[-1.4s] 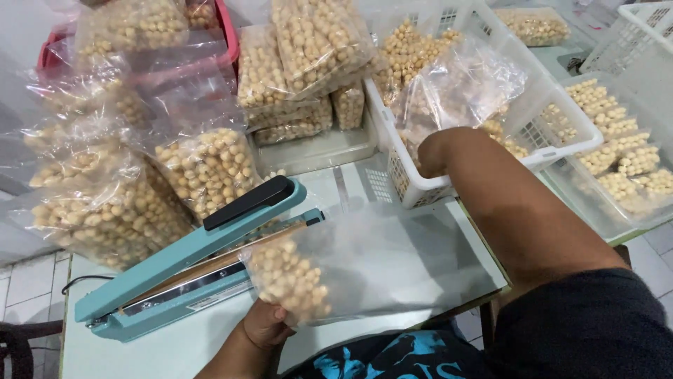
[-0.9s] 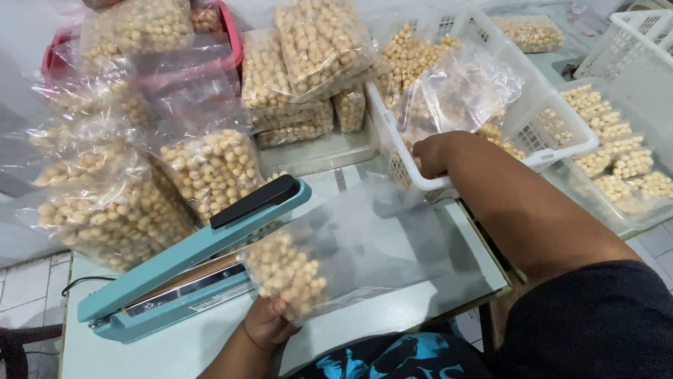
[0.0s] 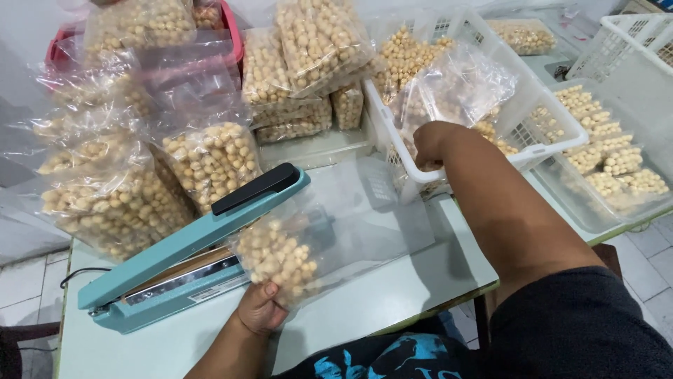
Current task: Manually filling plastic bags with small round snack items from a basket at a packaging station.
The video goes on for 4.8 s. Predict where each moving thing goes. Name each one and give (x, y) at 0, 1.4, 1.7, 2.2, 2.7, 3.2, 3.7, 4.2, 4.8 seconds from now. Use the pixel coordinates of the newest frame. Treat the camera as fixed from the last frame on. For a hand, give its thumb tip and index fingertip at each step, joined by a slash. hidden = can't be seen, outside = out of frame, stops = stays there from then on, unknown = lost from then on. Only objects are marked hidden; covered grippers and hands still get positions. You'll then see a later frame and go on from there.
clear plastic bag partly filled with snacks: (331, 230) (333, 227) (331, 226) (334, 227) (334, 226) (333, 227) (353, 266) (372, 295) (376, 313)
cluster of round yellow snacks: hidden (409, 130) (431, 90) (468, 80) (474, 74) (446, 180) (432, 286) (347, 312) (335, 342)
left hand: (277, 285)/(285, 236) (278, 287)/(284, 237) (277, 285)/(285, 236) (278, 286)/(281, 236) (280, 285)/(284, 235) (279, 285)/(284, 236) (296, 302)/(305, 252) (314, 319)/(319, 253) (308, 317)/(313, 259)
right hand: (428, 166)/(429, 160) (412, 145)/(410, 125) (428, 102)/(430, 92) (469, 76)/(482, 74) (498, 66)/(481, 65) (449, 217)/(444, 165) (442, 295)/(413, 283) (367, 320)/(346, 304) (359, 359)/(333, 344)

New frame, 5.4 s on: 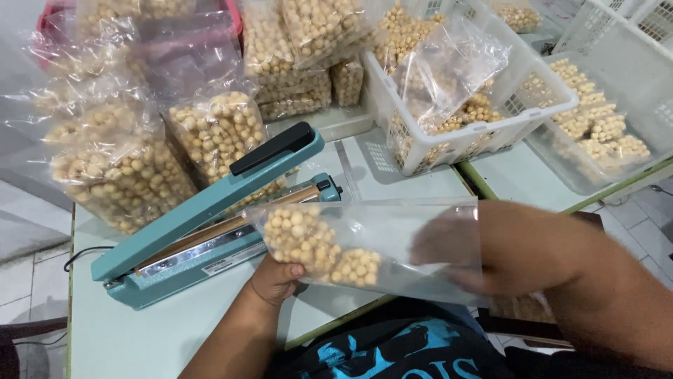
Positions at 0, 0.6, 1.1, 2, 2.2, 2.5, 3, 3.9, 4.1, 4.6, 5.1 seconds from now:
clear plastic bag partly filled with snacks: (370, 245) (360, 227) (362, 220) (351, 212) (351, 213) (347, 211) (354, 211) (392, 256) (388, 250) (384, 243) (386, 252)
cluster of round yellow snacks: (356, 267) (351, 251) (352, 247) (351, 241) (352, 242) (350, 241) (349, 243) (367, 273) (363, 274) (360, 268) (355, 275)
cluster of round yellow snacks: hidden hidden hidden (412, 149) (424, 168) (458, 160) (492, 206) (373, 260) (365, 253) (358, 246) (348, 254)
left hand: (303, 271)/(308, 218) (298, 261)/(300, 218) (298, 257)/(300, 215) (298, 251)/(293, 200) (298, 252)/(295, 208) (297, 252)/(290, 205) (297, 254)/(296, 205) (325, 275)/(334, 233) (320, 276)/(329, 221) (324, 267)/(320, 216) (320, 270)/(319, 217)
right hand: (440, 274)/(414, 262) (424, 135)/(427, 132) (400, 129)/(395, 115) (420, 147)/(415, 121) (440, 166)/(428, 151) (462, 165)/(465, 130) (488, 216)/(478, 185) (392, 266)/(369, 255) (391, 267)/(366, 259) (384, 255)/(365, 249) (377, 275)/(348, 264)

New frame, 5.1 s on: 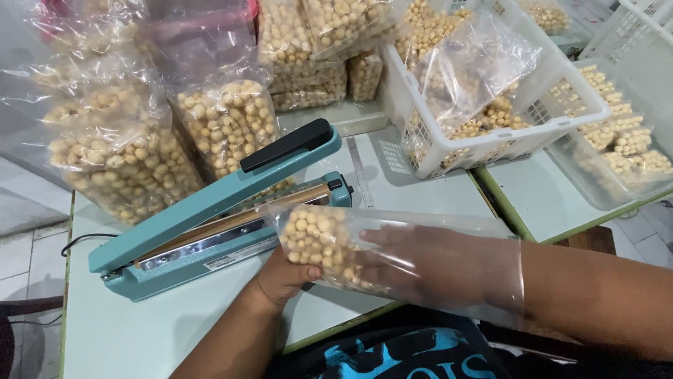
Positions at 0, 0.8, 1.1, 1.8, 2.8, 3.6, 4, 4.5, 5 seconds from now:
clear plastic bag partly filled with snacks: (397, 259) (383, 232) (384, 226) (388, 235) (364, 212) stops
cluster of round yellow snacks: (363, 280) (362, 253) (357, 249) (360, 259) (351, 240) (348, 242) (348, 241) stops
cluster of round yellow snacks: (360, 260) (362, 231) (359, 227) (362, 235) (349, 219) stops
cluster of round yellow snacks: hidden hidden hidden hidden (407, 153) (399, 143) (397, 139) (401, 148) (400, 155)
left hand: (328, 273)/(328, 217) (308, 252)/(322, 205) (301, 241)/(317, 201) (304, 250)/(316, 212) (300, 244)/(311, 210) (297, 244)/(305, 210) (297, 244)/(305, 210) (297, 241)/(306, 206) (296, 239)/(306, 203)
right hand: (389, 285)/(359, 271) (431, 107)/(434, 117) (418, 100)/(419, 104) (428, 111)/(421, 104) (436, 138)/(396, 152) (419, 153)/(396, 139) (415, 160)/(384, 135) (406, 147)/(391, 135) (418, 169)/(398, 144)

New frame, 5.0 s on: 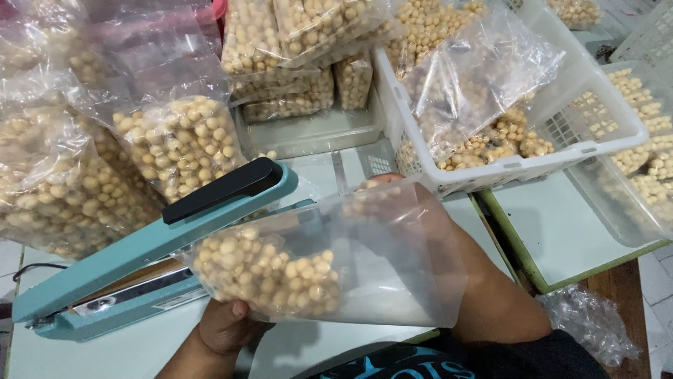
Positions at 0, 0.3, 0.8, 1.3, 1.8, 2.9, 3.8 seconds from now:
clear plastic bag partly filled with snacks: (330, 260) (327, 254) (323, 245) (327, 235) (325, 234) (354, 296) (374, 311)
cluster of round yellow snacks: (313, 295) (309, 294) (310, 289) (312, 282) (311, 281) (334, 322) (339, 341)
cluster of round yellow snacks: (311, 267) (306, 267) (307, 263) (309, 256) (308, 256) (337, 295) (335, 317)
cluster of round yellow snacks: (371, 199) (411, 218) hidden hidden hidden (416, 365) (385, 319)
left hand: (238, 301)/(264, 247) (238, 303)/(265, 247) (241, 298)/(259, 233) (242, 292)/(255, 233) (242, 290)/(253, 231) (272, 326)/(281, 263) (285, 341)/(297, 281)
right hand: (392, 218)/(370, 185) (407, 219)/(408, 203) outside unknown

